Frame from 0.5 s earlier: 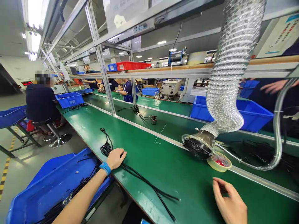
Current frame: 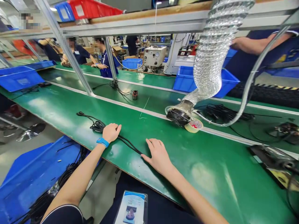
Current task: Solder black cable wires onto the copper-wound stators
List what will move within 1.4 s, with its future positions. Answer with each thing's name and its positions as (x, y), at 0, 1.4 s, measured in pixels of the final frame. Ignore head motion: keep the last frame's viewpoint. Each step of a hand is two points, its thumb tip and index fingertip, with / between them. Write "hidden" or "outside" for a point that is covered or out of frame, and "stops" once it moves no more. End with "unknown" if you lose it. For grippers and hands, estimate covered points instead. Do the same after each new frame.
single coiled black cable: (100, 128) (119, 129)
left hand: (121, 126)/(117, 131) (85, 147)/(80, 149)
right hand: (142, 154)/(146, 141) (159, 147)/(159, 143)

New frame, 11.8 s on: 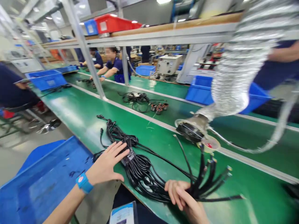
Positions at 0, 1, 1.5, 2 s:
single coiled black cable: (124, 138) (130, 138) (141, 127) (139, 125)
bundle of black cables: (136, 168) hidden hidden (132, 164)
left hand: (123, 175)/(129, 150) (122, 139)/(126, 133) (134, 126)/(138, 120) (116, 134)/(113, 139)

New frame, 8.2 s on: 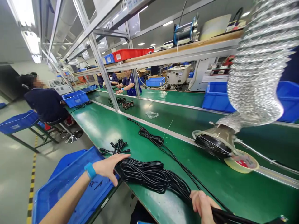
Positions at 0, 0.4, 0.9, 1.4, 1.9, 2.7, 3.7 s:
bundle of black cables: (146, 175) (145, 171) (145, 158) (146, 158) (146, 158) (145, 158) (143, 149)
left hand: (117, 184)/(129, 155) (117, 158)/(124, 147) (123, 133)/(124, 133) (119, 124)/(118, 120) (124, 143)/(138, 136) (128, 138)/(130, 137) (132, 126)/(136, 124)
right hand: (204, 192)/(201, 217) (203, 192)/(202, 216) (207, 179)/(206, 198) (209, 178)/(205, 190) (210, 178)/(207, 188) (208, 179)/(209, 187) (196, 175)/(193, 179)

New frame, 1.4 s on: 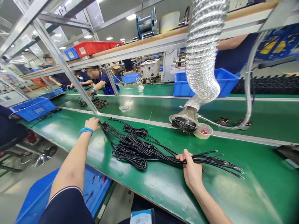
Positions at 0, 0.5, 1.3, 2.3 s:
bundle of black cables: (134, 151) (134, 151) (133, 152) (130, 144)
left hand: (100, 126)/(98, 121) (110, 143)/(123, 132) (113, 137)/(115, 136) (115, 125)/(119, 122)
right hand: (184, 149)/(183, 159) (185, 149)/(185, 158) (184, 150)/(185, 156) (176, 150)/(174, 154)

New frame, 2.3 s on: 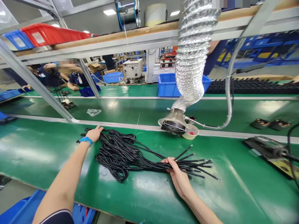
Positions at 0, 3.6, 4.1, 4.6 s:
bundle of black cables: (118, 154) (143, 170) stops
copper-wound stator: (233, 138) (233, 138) (227, 140) (221, 142)
right hand: (169, 158)/(167, 163) (216, 151)/(210, 152) (202, 149)/(202, 147) (212, 144)/(207, 145)

